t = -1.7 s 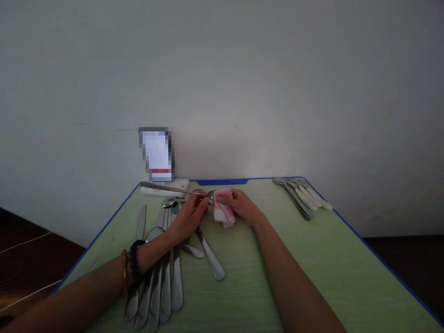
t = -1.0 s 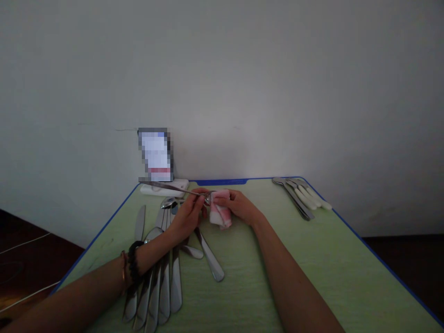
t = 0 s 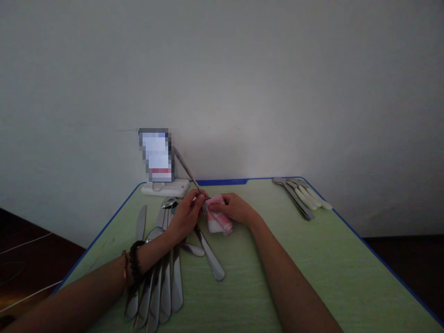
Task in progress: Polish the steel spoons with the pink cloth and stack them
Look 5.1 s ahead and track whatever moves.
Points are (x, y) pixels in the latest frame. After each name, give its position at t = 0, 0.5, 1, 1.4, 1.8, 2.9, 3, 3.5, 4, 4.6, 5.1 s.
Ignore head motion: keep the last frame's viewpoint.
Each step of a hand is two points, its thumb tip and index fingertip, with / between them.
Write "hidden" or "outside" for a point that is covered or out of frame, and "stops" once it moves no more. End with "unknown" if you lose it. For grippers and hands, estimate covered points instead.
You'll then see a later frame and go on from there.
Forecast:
long-handled steel spoon: (196, 182) (201, 181) (211, 180) (211, 180) (209, 180) (193, 194) (192, 197) (219, 201) (223, 199) (228, 202) (233, 207)
pink and white cloth: (218, 216) (220, 209) (219, 212) (221, 209) (222, 208) (226, 207) (227, 205) (244, 189) (236, 192) (243, 188) (255, 186)
left hand: (205, 196)/(206, 197) (209, 201)/(206, 209) (207, 202)/(203, 211) (210, 203)/(207, 211) (213, 204)/(211, 211) (208, 198)/(199, 196) (208, 198)/(201, 197) (201, 204)/(218, 203) (216, 212)/(219, 206) (218, 220)/(222, 214) (218, 223)/(226, 216)
right hand: (209, 207)/(210, 208) (213, 200)/(213, 200) (213, 201)/(212, 203) (214, 199)/(213, 200) (215, 198)/(214, 198) (217, 200)/(217, 201) (218, 197)/(218, 198) (243, 177)/(241, 181) (236, 179)/(230, 186) (245, 175)/(240, 181) (266, 172)/(255, 181)

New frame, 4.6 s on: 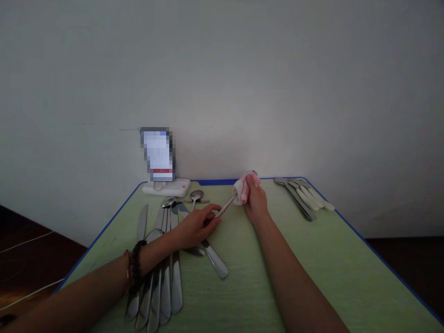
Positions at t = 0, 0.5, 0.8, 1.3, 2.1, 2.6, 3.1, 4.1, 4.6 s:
long-handled steel spoon: (230, 202) (234, 207) (232, 206) (233, 203) (233, 204) (234, 207) (229, 201) (224, 176) (232, 183)
pink and white cloth: (245, 188) (257, 186) (250, 188) (247, 187) (246, 189) (256, 189) (235, 193) (234, 196) (221, 213)
left hand: (219, 220)/(223, 214) (220, 223)/(228, 216) (221, 224)/(231, 216) (219, 222)/(229, 211) (219, 226)/(230, 213) (220, 225)/(231, 212) (219, 221)/(226, 215) (206, 193)/(208, 203) (213, 199)/(214, 209)
right hand: (247, 174)/(242, 181) (268, 172)/(257, 181) (254, 172)/(249, 181) (249, 173)/(244, 181) (248, 173)/(241, 180) (268, 174)/(254, 181) (237, 175)/(227, 186) (235, 180)/(236, 180) (224, 185)/(224, 193)

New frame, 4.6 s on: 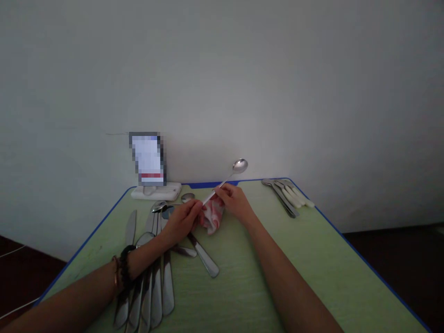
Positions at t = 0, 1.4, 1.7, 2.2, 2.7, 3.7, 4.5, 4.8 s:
long-handled steel spoon: (222, 185) (254, 195) (222, 195) (208, 204) (278, 185) (285, 195) (286, 197) (285, 198)
pink and white cloth: (212, 215) (215, 215) (216, 212) (214, 205) stops
left hand: (204, 201)/(205, 211) (210, 214)/(211, 221) (209, 210)/(214, 213) (201, 200)/(206, 202) (207, 209)/(209, 206) (209, 212)/(211, 210) (209, 214)/(211, 213) (210, 215)/(212, 214)
right hand: (214, 187)/(214, 195) (246, 196)/(248, 204) (230, 202)/(235, 209) (219, 212)/(223, 218) (284, 188)/(282, 193) (287, 197)/(287, 197) (284, 201)/(287, 202) (283, 201)/(286, 201)

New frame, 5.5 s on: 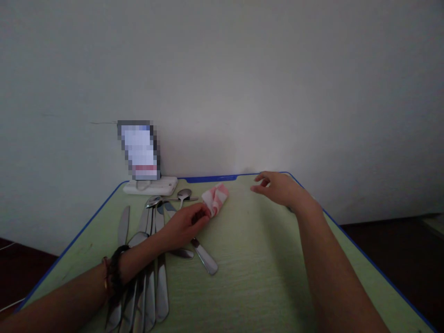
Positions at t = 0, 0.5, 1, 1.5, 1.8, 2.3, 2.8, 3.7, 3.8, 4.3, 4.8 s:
pink and white cloth: (215, 200) (206, 206) (210, 201) (204, 203) (212, 195) (214, 195) (218, 196) (216, 204) (220, 203) (210, 199) (220, 189)
round-bowled steel spoon: (180, 206) (180, 206) (180, 206) (180, 206) (185, 215) (188, 212) (196, 210) (194, 203) (198, 202) (193, 195) (195, 194)
left hand: (208, 217)/(207, 221) (196, 197)/(197, 195) (174, 213)/(181, 204) (181, 208)/(181, 208) (188, 218)/(186, 217) (188, 217)/(186, 216) (198, 212)/(198, 210) (199, 203)/(199, 208) (201, 203)/(200, 208) (197, 195)/(195, 201) (198, 195)/(196, 201)
right hand: (251, 187)/(253, 183) (210, 200)/(201, 199) (197, 210)/(207, 205) (200, 210)/(201, 202) (209, 194)/(210, 192) (214, 187)/(214, 187) (225, 179)/(227, 182) (227, 178)/(226, 182) (227, 177)/(228, 183) (214, 190)/(218, 182) (225, 183)/(226, 182)

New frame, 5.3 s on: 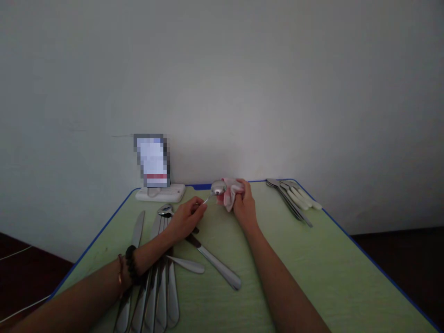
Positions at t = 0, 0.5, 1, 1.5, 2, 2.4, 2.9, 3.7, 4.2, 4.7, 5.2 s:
pink and white cloth: (230, 193) (232, 193) (230, 194) (233, 191) (231, 194) (222, 198) (226, 200) (233, 196) (240, 191) stops
round-bowled steel spoon: (204, 204) (205, 205) (207, 207) (210, 206) (206, 206) (206, 209) (212, 212) (220, 207) (223, 208) stops
left hand: (208, 205)/(204, 211) (208, 206)/(205, 211) (210, 208)/(207, 214) (207, 203)/(210, 209) (211, 209)/(209, 214) (211, 210)/(210, 219) (214, 215)/(212, 225) (214, 219)/(216, 223) stops
right hand: (239, 192)/(236, 180) (242, 186)/(238, 186) (234, 191)/(235, 188) (239, 189)/(240, 187) (248, 183)/(237, 186) (230, 193)/(227, 191) (228, 193)/(227, 199) (235, 188)/(234, 190) (240, 185)/(238, 186) (244, 184)/(244, 185) (242, 185)/(241, 187)

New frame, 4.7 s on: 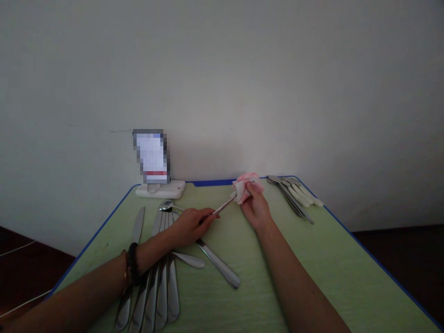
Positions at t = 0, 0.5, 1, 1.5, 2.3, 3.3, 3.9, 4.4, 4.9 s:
pink and white cloth: (246, 187) (244, 189) (237, 190) (239, 191) (240, 191) (245, 190) (242, 191) stops
left hand: (215, 216)/(217, 221) (215, 217)/(216, 222) (214, 214)/(216, 218) (215, 216)/(216, 220) (215, 216)/(214, 222) (211, 212)/(215, 204) (213, 215)/(217, 207) (214, 218)/(218, 209) (213, 219)/(218, 210)

